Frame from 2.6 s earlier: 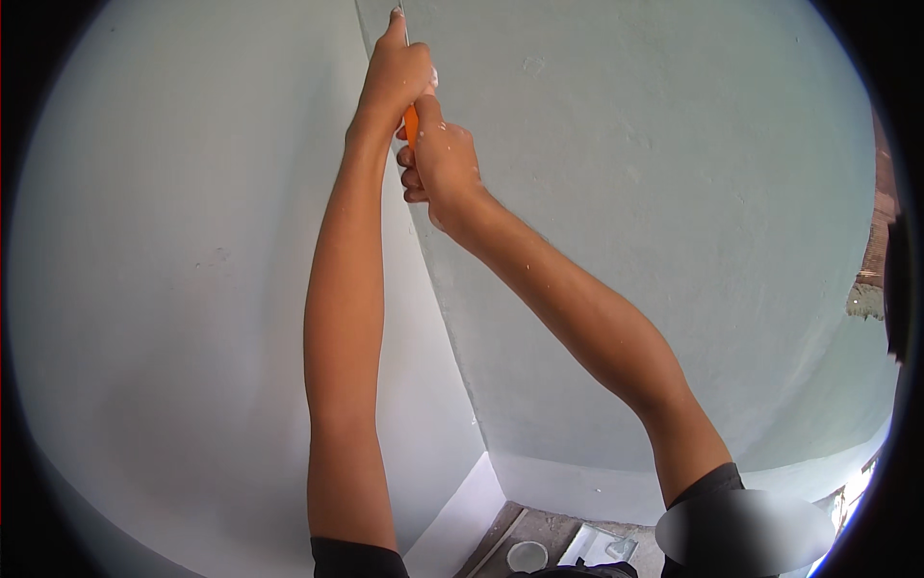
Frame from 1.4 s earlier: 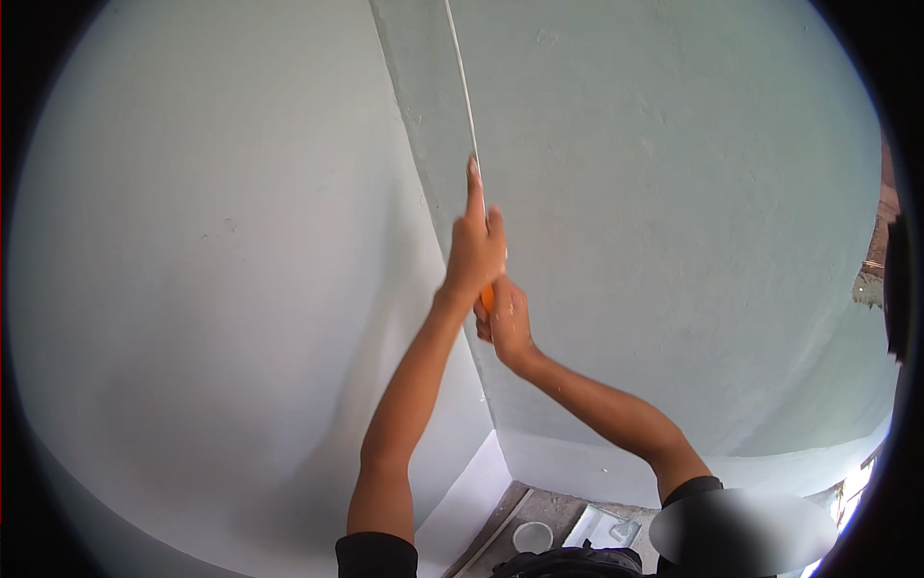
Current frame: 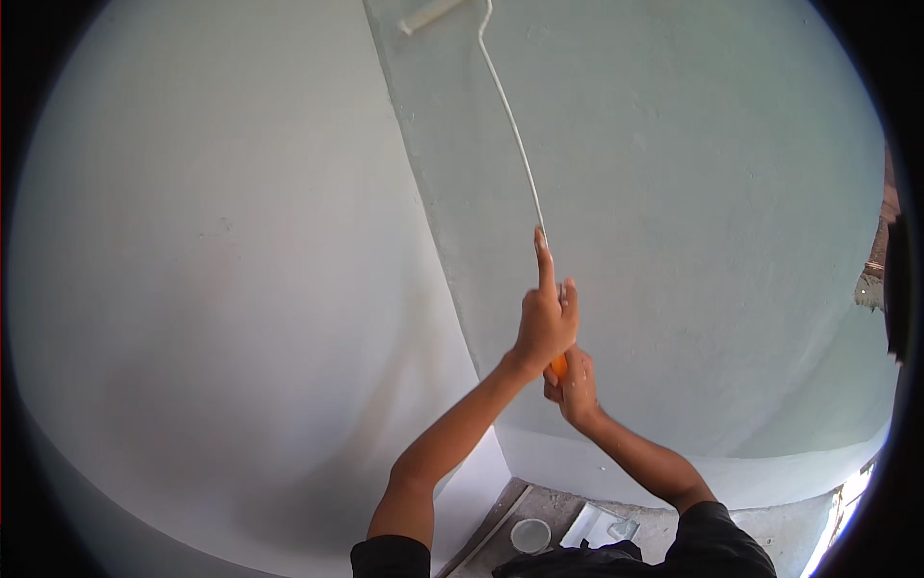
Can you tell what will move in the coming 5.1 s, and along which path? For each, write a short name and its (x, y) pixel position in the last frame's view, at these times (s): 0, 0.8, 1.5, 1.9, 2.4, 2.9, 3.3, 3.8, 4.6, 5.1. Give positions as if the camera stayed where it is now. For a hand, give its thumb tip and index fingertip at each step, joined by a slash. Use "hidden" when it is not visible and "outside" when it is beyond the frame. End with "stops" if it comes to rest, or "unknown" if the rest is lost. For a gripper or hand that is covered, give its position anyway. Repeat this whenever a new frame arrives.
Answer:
long paint roller with orange handle: (530, 176) (521, 157) (572, 190) (603, 200) (582, 30) (608, 278) (599, 216) (575, 251) (578, 336) (574, 497)
left hand: (570, 290)/(533, 239) (556, 272)/(521, 218) (599, 321)/(567, 256) (621, 330)/(598, 263) (619, 164)/(575, 95) (625, 389)/(604, 344) (618, 330)/(597, 279) (602, 367)/(574, 314) (582, 439)/(565, 406) (579, 558)/(567, 541)
right hand: (571, 338)/(550, 359) (553, 323)/(538, 351) (590, 370)/(567, 398) (612, 368)/(587, 391) (631, 227)/(606, 267) (614, 422)/(592, 441) (619, 372)/(598, 396) (600, 402)/(579, 425) (573, 462)/(554, 481) (572, 568)/(555, 575)

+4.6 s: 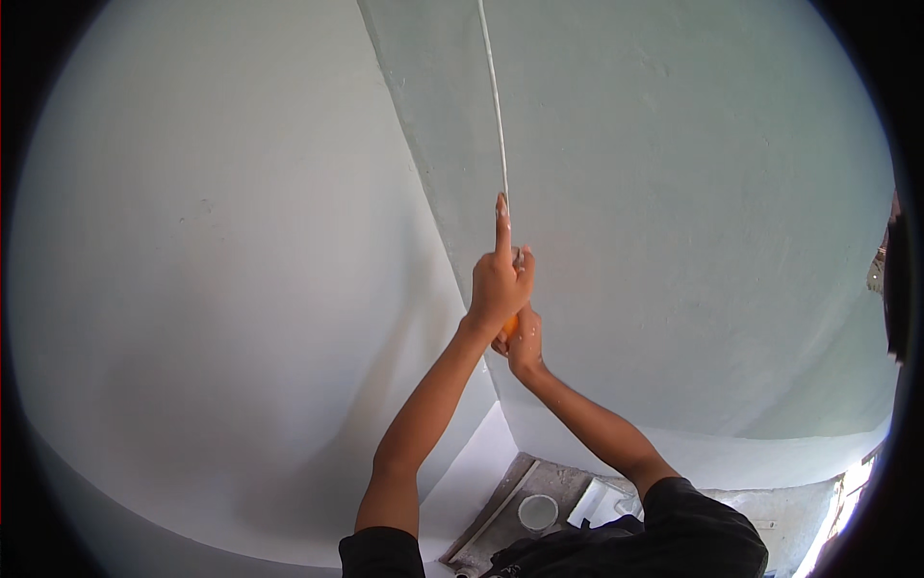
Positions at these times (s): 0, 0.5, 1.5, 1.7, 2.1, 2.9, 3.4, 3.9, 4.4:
long paint roller with orange handle: (502, 144) (542, 375) (520, 231) (528, 313) (524, 275) (801, 123) (742, 337) hidden hidden
left hand: (523, 258)/(494, 209) (551, 455)/(535, 427) (537, 353)/(508, 306) (544, 406)/(519, 368) (549, 388)/(518, 343) (800, 192)/(792, 227) (719, 432)/(707, 445) (855, 122)/(849, 176) unknown
right hand: (524, 302)/(505, 327) (546, 471)/(527, 481) (535, 384)/(515, 403) (540, 423)/(520, 438) (543, 414)/(523, 428) (765, 337)/(713, 363) (684, 484)/(656, 494) (860, 281)/(810, 319) (877, 215)/(816, 271)

